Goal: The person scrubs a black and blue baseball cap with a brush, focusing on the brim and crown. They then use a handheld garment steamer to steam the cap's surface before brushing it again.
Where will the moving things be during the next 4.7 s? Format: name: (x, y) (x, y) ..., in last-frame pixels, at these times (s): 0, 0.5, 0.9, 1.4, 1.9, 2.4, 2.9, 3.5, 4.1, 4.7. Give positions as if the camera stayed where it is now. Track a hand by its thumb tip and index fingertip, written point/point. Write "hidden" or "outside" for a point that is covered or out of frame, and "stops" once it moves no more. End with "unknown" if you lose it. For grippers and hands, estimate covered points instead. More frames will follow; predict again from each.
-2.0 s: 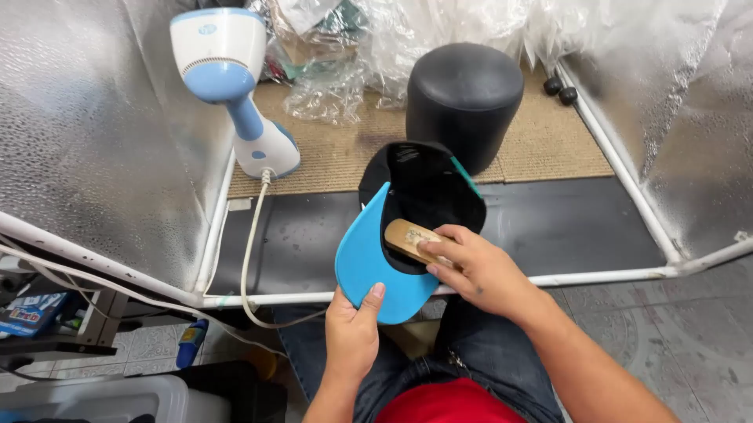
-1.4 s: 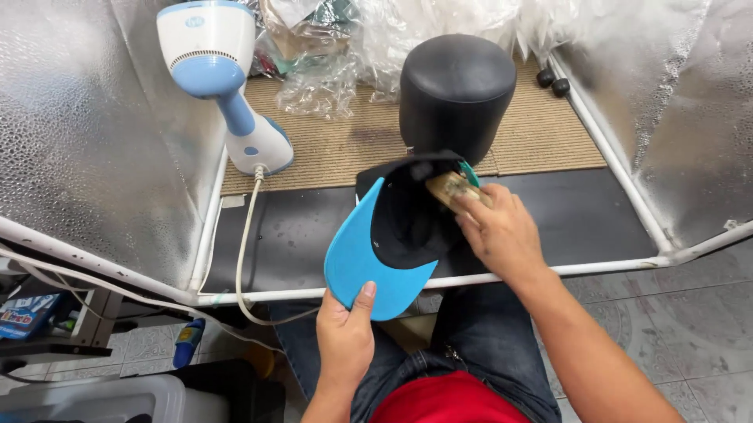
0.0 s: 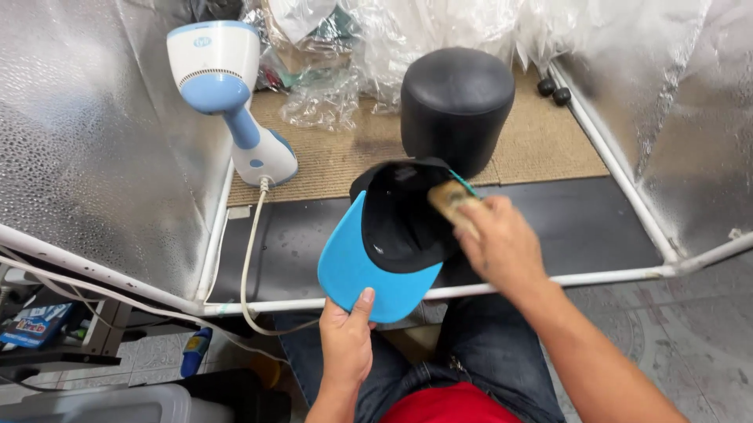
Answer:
black and blue baseball cap: (394, 237) (416, 230) (411, 216) (423, 226) (400, 235) (388, 223) (387, 224) (400, 210) (394, 217) (421, 228)
wooden bristle brush: (456, 206) (393, 233) (400, 248) (414, 220) (430, 223) (442, 206) (441, 210) (416, 209) (457, 207) (406, 206)
left hand: (367, 290)/(353, 265) (396, 291)/(384, 264) (382, 281)/(377, 267) (391, 285)/(388, 270) (351, 266)/(353, 264) (337, 246)/(341, 236) (351, 262)/(344, 250) (367, 250)/(359, 225) (342, 245)/(339, 241) (374, 254)/(372, 246)
right hand: (462, 234)/(462, 206) (410, 241)/(399, 217) (412, 269)/(403, 243) (424, 231)/(421, 213) (445, 246)/(433, 226) (448, 234)/(443, 214) (449, 234)/(443, 213) (437, 223)/(430, 197) (460, 232)/(459, 205) (423, 204)/(414, 187)

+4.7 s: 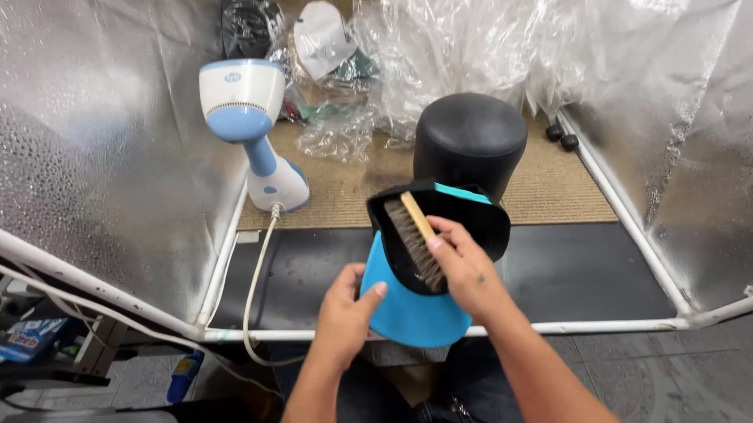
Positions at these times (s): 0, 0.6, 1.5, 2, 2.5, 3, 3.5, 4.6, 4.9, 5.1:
black and blue baseball cap: (429, 261) (431, 230) (434, 236) (432, 247) (436, 238) (426, 245) (428, 244) (432, 248) (443, 248) (445, 248)
wooden bristle brush: (416, 239) (425, 263) (416, 264) (444, 254) (424, 237) (440, 238) (465, 223) (461, 247) (442, 236) (434, 239)
left hand: (381, 284)/(380, 276) (410, 288)/(404, 279) (402, 295)/(387, 270) (402, 296)/(373, 271) (404, 285)/(379, 261) (388, 285)/(378, 268) (382, 269)/(384, 263) (369, 247)/(375, 241) (386, 267)/(387, 254) (416, 291)/(405, 268)
right hand: (434, 238)/(425, 220) (434, 266)/(429, 251) (425, 264)/(417, 252) (452, 280)/(448, 258) (437, 264)/(439, 256) (453, 264)/(456, 252) (474, 249)/(474, 220) (473, 281)/(466, 251) (443, 263)/(441, 237) (432, 259)/(435, 232)

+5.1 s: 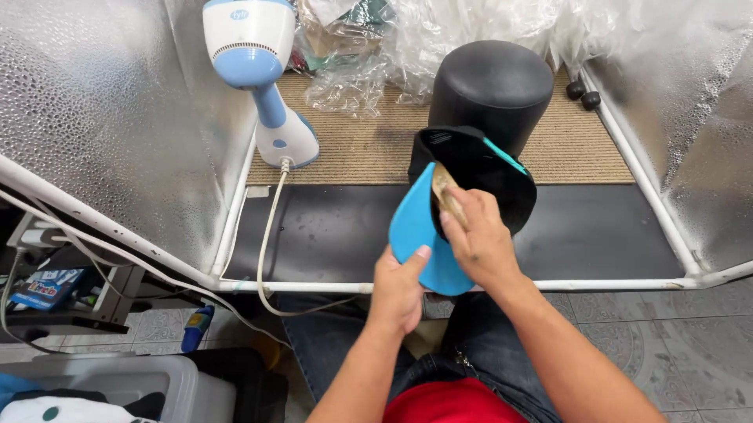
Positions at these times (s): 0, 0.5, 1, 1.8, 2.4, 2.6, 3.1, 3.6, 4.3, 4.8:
black and blue baseball cap: (459, 206) (453, 224) (431, 208) (420, 204) (430, 191) (428, 196) (430, 199) (419, 199) (428, 195) (443, 184)
wooden bristle brush: (448, 196) (430, 143) (456, 199) (466, 194) (434, 225) (492, 188) (440, 227) (495, 202) (460, 199) (422, 244)
left hand: (428, 248)/(417, 226) (413, 251)/(392, 220) (400, 242)/(378, 213) (379, 197)/(371, 181) (394, 226)/(379, 217) (387, 227)/(367, 218) (389, 234)/(375, 225) (368, 223)/(356, 214) (393, 209)/(373, 196) (415, 142)/(411, 148)
right hand: (446, 216)/(450, 189) (439, 183)/(433, 161) (469, 200)/(464, 184) (472, 222)/(468, 200) (448, 246)/(442, 222) (489, 220)/(491, 198) (447, 260)/(448, 248) (494, 224)/(496, 207) (463, 221)/(470, 203) (429, 271)/(420, 251)

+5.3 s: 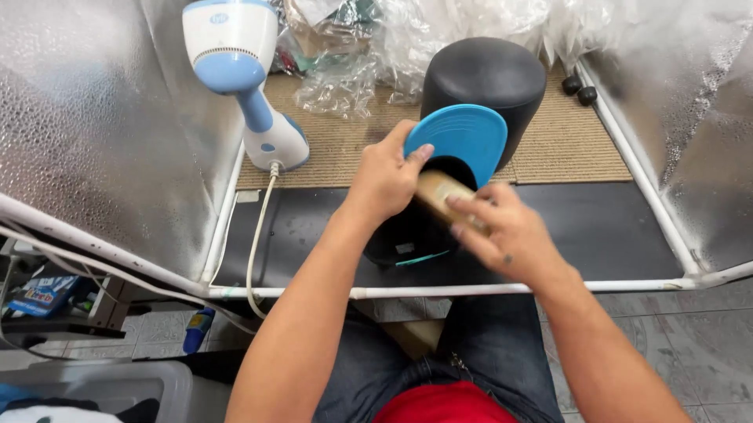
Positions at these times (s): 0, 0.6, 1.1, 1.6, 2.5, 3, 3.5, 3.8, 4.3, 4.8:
black and blue baseball cap: (438, 182) (443, 189) (408, 155) (438, 199) (497, 97) (477, 132) (446, 184) (445, 185) (443, 194) (442, 191)
wooden bristle brush: (451, 200) (409, 258) (492, 252) (554, 173) stops
left hand: (429, 148)/(429, 137) (429, 153)/(429, 146) (377, 135)/(376, 130) (423, 246)/(449, 236) (450, 37)/(437, 27) (421, 61)/(408, 56) (376, 110)/(365, 101) (381, 124)/(373, 87) (379, 126)/(386, 87) (391, 108)/(391, 110)
right hand: (457, 231)/(453, 206) (423, 286)/(415, 269) (517, 251)/(495, 236) (531, 180)/(513, 178) (561, 53)/(560, 46) (539, 81)/(539, 76) (501, 125)/(497, 102) (496, 105)/(472, 80) (461, 96)/(464, 89) (458, 87)/(458, 90)

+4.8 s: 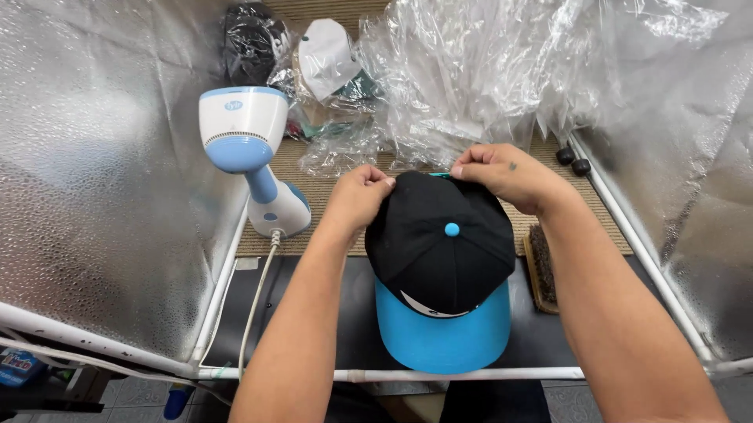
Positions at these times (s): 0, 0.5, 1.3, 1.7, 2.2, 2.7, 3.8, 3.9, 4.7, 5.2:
black and blue baseball cap: (441, 268) (441, 274) (441, 277) (439, 273) (436, 275) (439, 275) (440, 276) (440, 278) (447, 294) (438, 286)
wooden bristle brush: (541, 270) (541, 270) (541, 270) (541, 270) (541, 270) (541, 270) (541, 270) (541, 270) (541, 275) (515, 269)
left hand: (391, 185)/(391, 186) (406, 182)/(410, 180) (397, 179)/(390, 173) (371, 312)/(361, 291) (384, 315)/(369, 286) (364, 212)/(373, 206) (395, 206)/(391, 193) (396, 209)/(394, 198) (456, 298)/(440, 266) (474, 287)/(449, 271)
right hand: (455, 174)/(455, 176) (446, 181)/(451, 183) (463, 170)/(464, 178) (509, 264)/(506, 253) (500, 279)/(507, 258) (503, 217)/(487, 203) (482, 207)/(488, 197) (478, 205)/(482, 198) (518, 296)/(554, 253) (524, 231)/(531, 219)

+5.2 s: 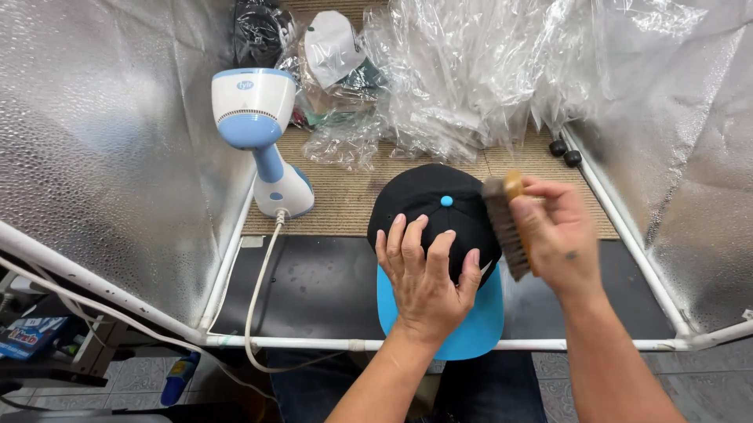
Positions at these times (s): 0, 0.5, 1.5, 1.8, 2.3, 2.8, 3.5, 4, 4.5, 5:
black and blue baseball cap: (440, 253) (441, 255) (443, 255) (442, 256) (445, 255) (452, 258) stops
wooden bristle brush: (512, 226) (450, 165) (470, 151) (440, 161) (454, 157) (473, 170) (515, 244) (449, 198) (430, 188) (469, 206)
left hand: (473, 254)/(451, 239) (472, 255)/(451, 237) (477, 254)/(452, 238) (477, 259)/(450, 234) (481, 263)/(453, 236) (419, 220)/(415, 224) stops
right hand: (520, 204)/(526, 194) (456, 177)/(446, 149) (468, 158)/(472, 147) (440, 164)/(442, 148) (451, 157)/(449, 144) (477, 175)/(476, 153) (518, 236)/(517, 226) (455, 212)/(449, 188) (437, 197)/(430, 173) (478, 216)/(479, 186)

